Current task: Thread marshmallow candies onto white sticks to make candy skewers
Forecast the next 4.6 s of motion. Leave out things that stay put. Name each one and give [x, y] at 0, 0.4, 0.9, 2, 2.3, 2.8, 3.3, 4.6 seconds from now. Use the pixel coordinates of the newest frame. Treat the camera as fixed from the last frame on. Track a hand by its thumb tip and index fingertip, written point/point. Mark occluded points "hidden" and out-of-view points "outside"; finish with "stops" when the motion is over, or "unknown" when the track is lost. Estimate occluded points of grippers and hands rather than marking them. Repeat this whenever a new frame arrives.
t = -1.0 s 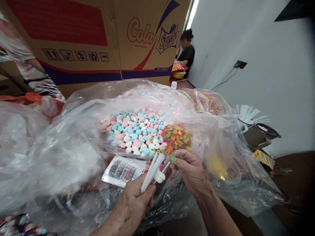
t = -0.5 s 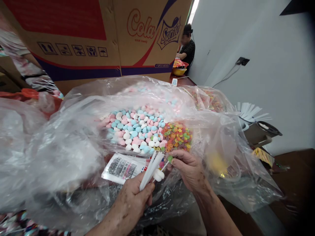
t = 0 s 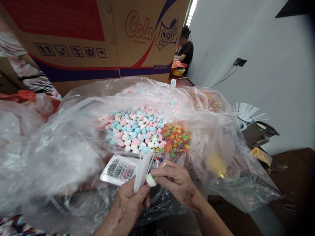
bundle of white sticks: [142, 171] [125, 169] [121, 168] [124, 169] [126, 169] [129, 169] [135, 164] hidden
white candy skewer stick: [152, 179] [141, 171] [137, 168] [138, 171] [140, 172] [142, 172] [145, 167] hidden
green gummy ring: [154, 176] [143, 166] [139, 163] [140, 166] [143, 167] [145, 167] [148, 162] hidden
white and pink marshmallow: hidden hidden hidden hidden hidden [158, 145] [156, 148] [152, 157]
left hand: [152, 182]/[148, 200] [142, 178]/[138, 197] [134, 176]/[131, 200] [136, 179]/[132, 203] [138, 180]/[134, 202] [139, 179]/[135, 194] [142, 175]/[140, 186] unknown
right hand: [157, 178]/[150, 174] [163, 144]/[161, 147] [159, 140]/[158, 143] [161, 145]/[159, 150] [161, 146]/[158, 148] [161, 145]/[159, 146] [156, 148]/[156, 143] [154, 160]/[145, 152]

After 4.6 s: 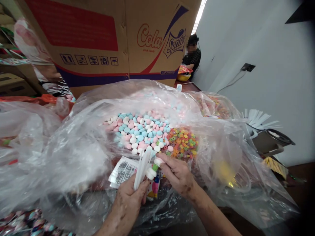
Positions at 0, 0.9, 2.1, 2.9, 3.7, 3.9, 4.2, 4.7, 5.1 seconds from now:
bundle of white sticks: hidden [139, 169] [148, 174] [146, 175] [146, 176] [145, 177] [142, 175] [130, 170] [129, 172]
white candy skewer stick: hidden [152, 171] [158, 175] [157, 178] [157, 178] [156, 179] [153, 179] [144, 171] [143, 172]
green gummy ring: hidden [153, 170] [159, 174] [158, 177] [158, 177] [157, 178] [153, 179] [144, 171] [143, 172]
white and pink marshmallow: [159, 161] [156, 163] [163, 169] [162, 172] [162, 172] [160, 173] [154, 174] [147, 164] [146, 165]
orange gummy ring: hidden hidden [168, 164] [167, 166] [166, 166] [163, 169] [158, 164] [149, 158] [149, 159]
right hand: [161, 164]/[153, 155] [175, 155]/[171, 157] [170, 164]/[169, 161] [170, 169]/[168, 163] [170, 170]/[168, 165] [168, 173]/[164, 167] [162, 173]/[154, 169] [162, 147]/[156, 144] [169, 144]/[165, 143]

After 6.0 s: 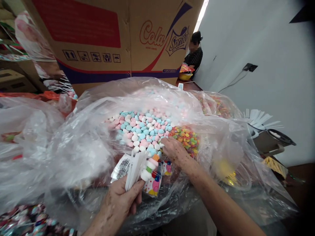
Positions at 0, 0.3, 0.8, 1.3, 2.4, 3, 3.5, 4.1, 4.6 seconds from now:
bundle of white sticks: [135, 170] [138, 169] [141, 169] [140, 169] [140, 171] [137, 170] [138, 172] [141, 175] [149, 176]
white candy skewer stick: [149, 170] [150, 168] [151, 169] [151, 169] [152, 170] [151, 171] [152, 172] [155, 174] [160, 176]
green gummy ring: [149, 170] [150, 168] [151, 169] [151, 170] [152, 170] [151, 171] [152, 172] [155, 174] [160, 176]
white and pink marshmallow: [153, 164] [153, 163] [154, 164] [154, 165] [155, 164] [155, 164] [156, 166] [159, 169] [164, 170]
orange gummy ring: [156, 158] [157, 158] [158, 158] [158, 159] [159, 159] [158, 159] [160, 160] [163, 163] [168, 165]
blue and white marshmallow: hidden [164, 149] [163, 151] [161, 153] [172, 150] [177, 161] [175, 160] stops
left hand: [146, 178]/[140, 199] [146, 179]/[141, 196] [146, 179]/[142, 195] [147, 180]/[141, 195] [147, 181]/[143, 197] [146, 181]/[141, 196] [148, 182]/[142, 200] [150, 186]/[143, 203] [153, 186]/[152, 195]
right hand: [167, 148]/[162, 149] [165, 149]/[164, 147] [165, 152]/[163, 149] [163, 155]/[160, 151] [173, 152]/[165, 149] [178, 156]/[171, 154] [179, 159]/[173, 158] [176, 163]/[168, 161] [177, 157]/[176, 150]

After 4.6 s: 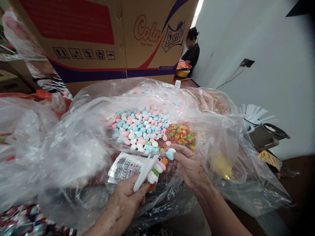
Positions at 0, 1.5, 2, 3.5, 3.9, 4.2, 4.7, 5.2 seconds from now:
bundle of white sticks: [145, 172] [144, 173] [145, 171] [136, 158] [148, 165] [143, 165] [129, 160] [124, 162]
white candy skewer stick: [156, 172] [153, 172] [154, 171] hidden [242, 155] stops
green gummy ring: [156, 172] [153, 172] hidden hidden [242, 154] stops
white and pink marshmallow: [160, 167] [157, 168] [156, 167] hidden [240, 151] stops
blue and white marshmallow: [171, 154] [162, 161] [159, 160] hidden hidden hidden hidden hidden
white candy skewer stick: hidden hidden hidden hidden [159, 166] [154, 162] [148, 161] [141, 163]
left hand: [149, 182]/[149, 191] [147, 181]/[142, 197] [152, 179]/[147, 195] [153, 165]/[150, 181] [161, 176]/[156, 203] [158, 177]/[155, 202] [146, 170]/[145, 178] [139, 170]/[136, 191]
right hand: [172, 153]/[172, 147] [164, 163]/[160, 155] [164, 164]/[157, 154] unknown

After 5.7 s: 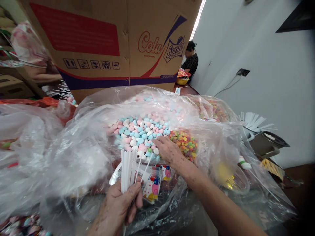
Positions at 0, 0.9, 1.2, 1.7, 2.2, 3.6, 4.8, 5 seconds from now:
bundle of white sticks: [128, 170] [129, 171] [128, 171] [131, 171] [131, 172] [145, 174] [142, 173] [138, 172]
white candy skewer stick: [146, 169] [145, 171] [144, 170] [148, 170] [148, 171] [155, 174] [153, 178] [151, 173]
pink marshmallow: hidden hidden hidden [179, 153] [173, 156] [167, 156] [154, 176] [151, 173]
left hand: [144, 179]/[140, 202] [144, 181]/[141, 193] [143, 180]/[140, 194] [146, 180]/[144, 191] [146, 181]/[142, 198] [151, 185]/[147, 197] [152, 183]/[148, 193] [152, 182]/[145, 198]
right hand: [159, 147]/[153, 145] [167, 147]/[163, 147] [168, 150]/[163, 151] [180, 154]/[176, 152] [174, 155]/[172, 156] [167, 155]/[165, 152] [162, 177]/[154, 164] [184, 159]/[179, 159]

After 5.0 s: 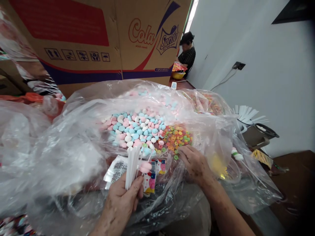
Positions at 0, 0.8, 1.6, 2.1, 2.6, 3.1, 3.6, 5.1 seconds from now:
bundle of white sticks: [132, 167] [132, 170] [139, 169] [142, 168] [141, 169] [142, 169] [140, 169] [122, 169]
white candy skewer stick: [146, 168] [145, 169] [150, 168] [151, 169] [151, 169] [151, 170] [148, 171] [135, 168]
pink marshmallow: [145, 168] [145, 169] [148, 171] [150, 170] [150, 170] [150, 171] [148, 172] [135, 168]
green gummy ring: hidden hidden [164, 148] [159, 153] [159, 153] [159, 156] [151, 166] [138, 161]
left hand: [146, 176]/[140, 192] [144, 178]/[139, 194] [145, 179]/[143, 189] [145, 178]/[146, 185] [147, 178]/[149, 178] [146, 179]/[149, 178] [145, 178]/[146, 182] [136, 176]/[130, 196]
right hand: [179, 153]/[174, 152] [164, 149]/[160, 147] [165, 148]/[164, 146] [160, 155]/[160, 152] [162, 154]/[158, 151] [163, 157]/[158, 154] [157, 169]/[149, 166] [152, 145]/[145, 143]

